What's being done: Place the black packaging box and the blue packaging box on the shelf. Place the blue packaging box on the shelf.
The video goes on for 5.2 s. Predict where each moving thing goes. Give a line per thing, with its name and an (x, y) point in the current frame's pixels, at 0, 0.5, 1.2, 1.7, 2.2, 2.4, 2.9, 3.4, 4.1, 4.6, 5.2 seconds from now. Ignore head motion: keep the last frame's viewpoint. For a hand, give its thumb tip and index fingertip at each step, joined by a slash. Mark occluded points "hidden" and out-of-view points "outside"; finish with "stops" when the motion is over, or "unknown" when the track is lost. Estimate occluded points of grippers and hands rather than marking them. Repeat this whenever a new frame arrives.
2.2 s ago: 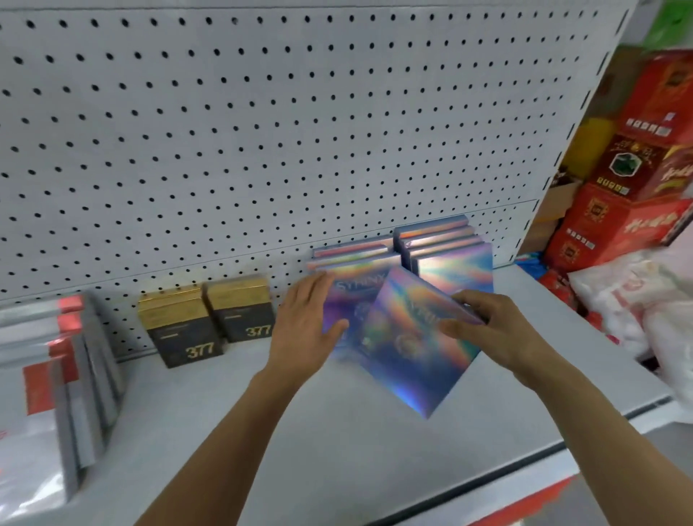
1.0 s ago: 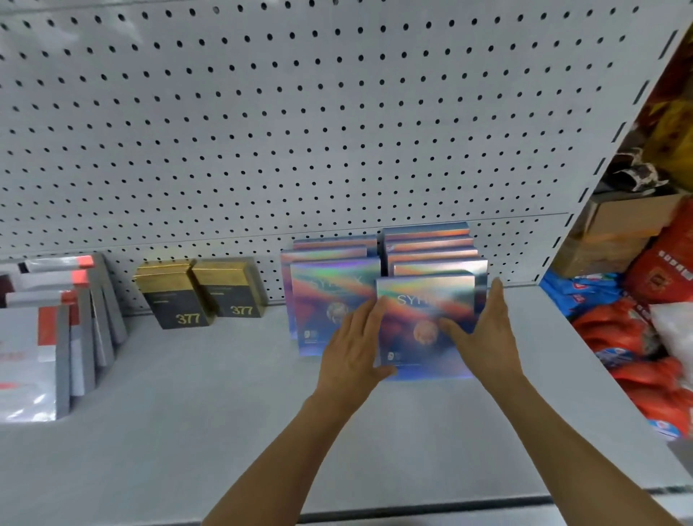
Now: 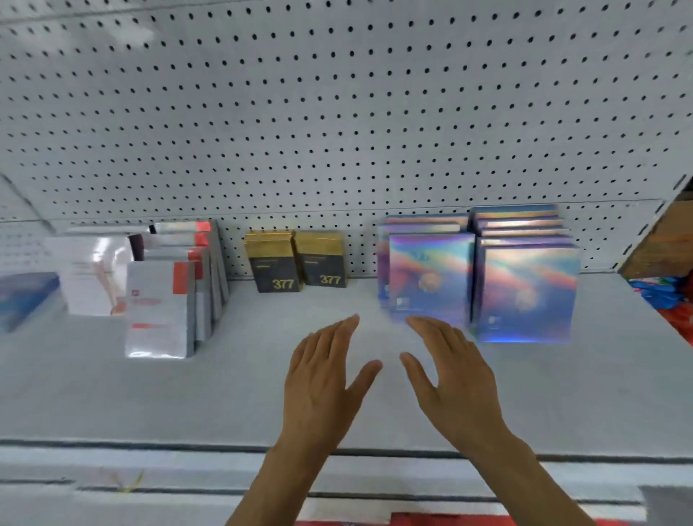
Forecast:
iridescent blue SYRINX box: hidden outside outside outside outside outside outside outside outside (87, 430) (360, 330)
iridescent blue SYRINX box: (22, 297) (22, 297) (22, 297) (22, 297) (19, 304) (17, 305) (13, 308) outside (52, 427) (214, 504) (473, 413)
left hand: (382, 358)/(355, 317) (11, 510)/(32, 466) outside outside outside outside outside outside outside (104, 434)/(135, 390) (362, 333)/(358, 311)
right hand: (407, 351)/(407, 323) (60, 485)/(90, 444) outside outside outside/(23, 304) outside/(15, 311) outside/(4, 309) outside (22, 438)/(43, 437) outside (500, 429)/(508, 427)

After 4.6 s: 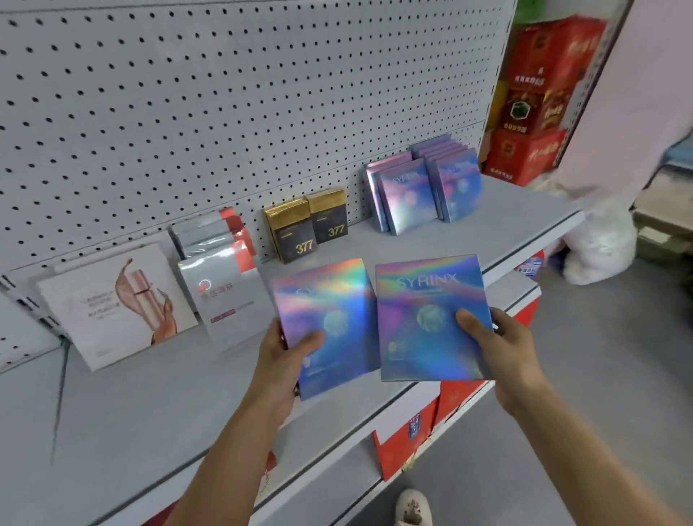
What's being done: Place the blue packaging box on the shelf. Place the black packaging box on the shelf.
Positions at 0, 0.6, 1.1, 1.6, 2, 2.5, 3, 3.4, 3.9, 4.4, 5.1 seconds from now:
iridescent blue SYRINX box: (328, 326) (416, 217) (416, 188) (426, 179) (448, 143) (448, 143) (448, 143) hidden hidden hidden hidden
iridescent blue SYRINX box: (432, 319) (494, 228) (486, 207) (469, 198) (438, 206) (414, 205) stops
left hand: (326, 338)/(312, 314) (405, 232)/(395, 219) (402, 209)/(377, 197) (403, 202)/(374, 189) (434, 201)/(401, 185) (412, 196)/(382, 177) (433, 212)/(401, 200) (428, 264)/(386, 259) (279, 463)/(219, 467) outside outside
right hand: (460, 311)/(461, 308) (514, 219)/(514, 220) (504, 195)/(504, 194) (487, 186)/(485, 183) (460, 196)/(457, 189) (444, 198)/(431, 185) (448, 214)/(432, 195) (429, 256)/(407, 247) (297, 418)/(254, 394) outside outside

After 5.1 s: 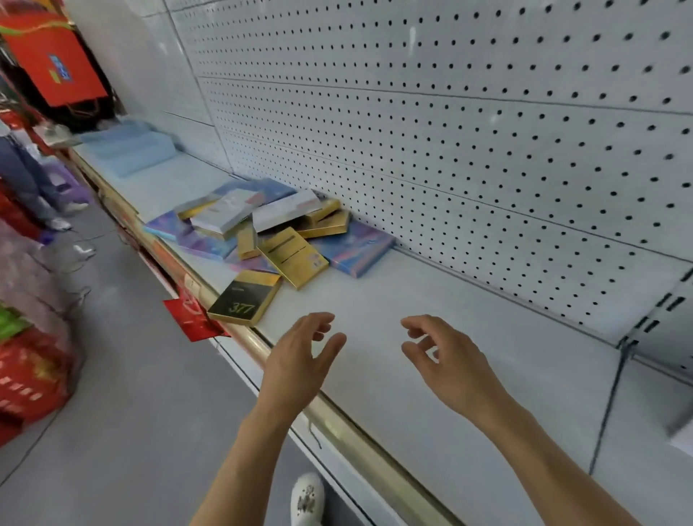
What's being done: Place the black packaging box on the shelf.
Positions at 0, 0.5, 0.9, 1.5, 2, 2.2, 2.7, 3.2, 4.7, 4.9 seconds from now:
black and gold 377 box: (293, 257) (293, 257) (301, 263) (304, 257) (373, 367) (421, 460) outside outside hidden hidden
black and gold 377 box: (324, 224) (324, 224) (324, 223) (354, 230) (478, 391) outside outside hidden hidden hidden
left hand: (345, 335)/(336, 316) (277, 242)/(266, 224) (292, 242)/(284, 221) (297, 232)/(297, 230) (367, 315)/(375, 305) (408, 393)/(423, 389) outside outside unknown
right hand: (405, 342)/(400, 322) (322, 244)/(327, 237) (334, 220)/(355, 228) (375, 250)/(376, 247) (531, 435)/(533, 422) outside unknown

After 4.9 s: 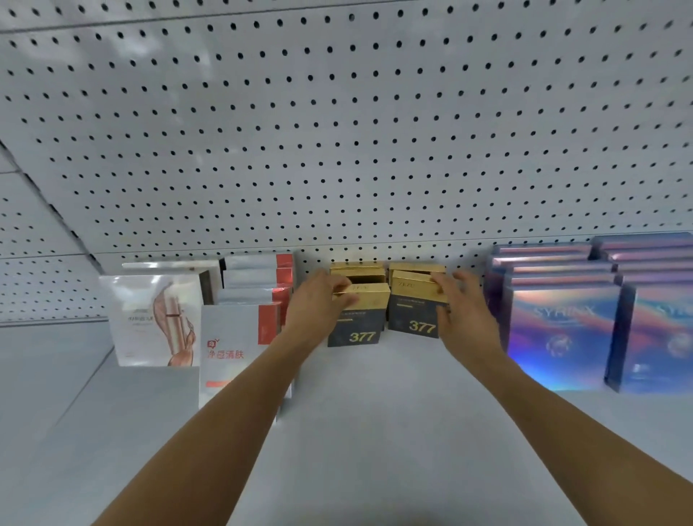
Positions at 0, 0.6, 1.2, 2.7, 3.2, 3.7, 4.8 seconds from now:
left hand: (357, 294)/(348, 283) (351, 299)/(338, 266) (291, 403)/(268, 370) outside outside outside outside
right hand: (444, 305)/(437, 274) (424, 312)/(428, 266) (325, 390)/(323, 354) outside outside outside outside

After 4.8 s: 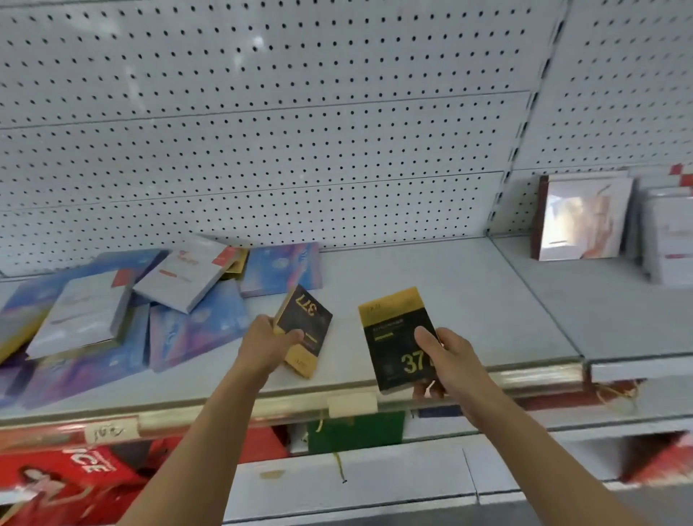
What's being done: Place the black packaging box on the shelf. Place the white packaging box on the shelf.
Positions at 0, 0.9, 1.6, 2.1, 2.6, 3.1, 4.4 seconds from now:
black and gold 377 box: (302, 330) (662, 345) outside outside outside outside outside
black and gold 377 box: (400, 339) outside outside outside outside stops
left hand: (302, 330)/(283, 330) (681, 349)/(648, 326) outside outside outside outside outside
right hand: (418, 328)/(416, 346) outside outside outside outside outside outside

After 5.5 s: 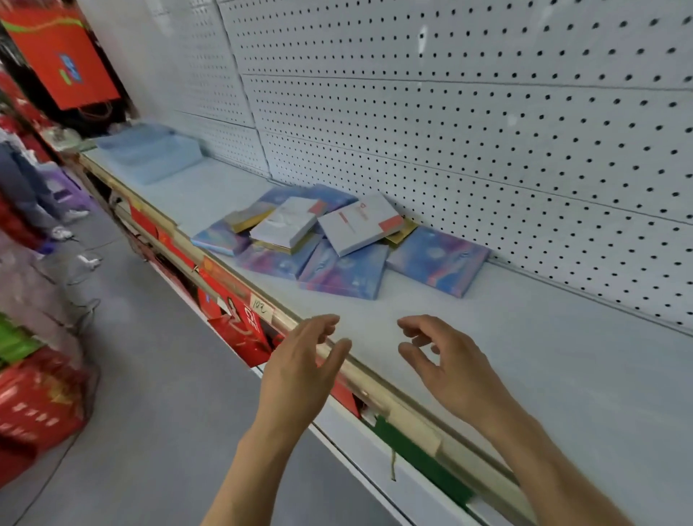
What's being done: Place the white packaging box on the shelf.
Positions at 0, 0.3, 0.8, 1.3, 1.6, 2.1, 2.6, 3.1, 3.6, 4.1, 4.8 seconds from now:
white box with red corner: (289, 221) (289, 221) (288, 218) (294, 225) (301, 219) (367, 285) outside outside outside outside outside
white box with red corner: (361, 223) (361, 223) (357, 223) (359, 225) (366, 236) (449, 340) outside hidden hidden outside outside
left hand: (348, 342)/(341, 318) (317, 277)/(313, 262) (288, 226)/(272, 210) (297, 223)/(280, 214) (297, 216)/(293, 214) (360, 283)/(360, 271) outside/(620, 524) outside outside outside outside
right hand: (401, 345)/(396, 323) (364, 284)/(362, 273) (350, 229)/(374, 225) (355, 228)/(366, 229) (371, 237)/(373, 244) (482, 346)/(480, 341) outside unknown

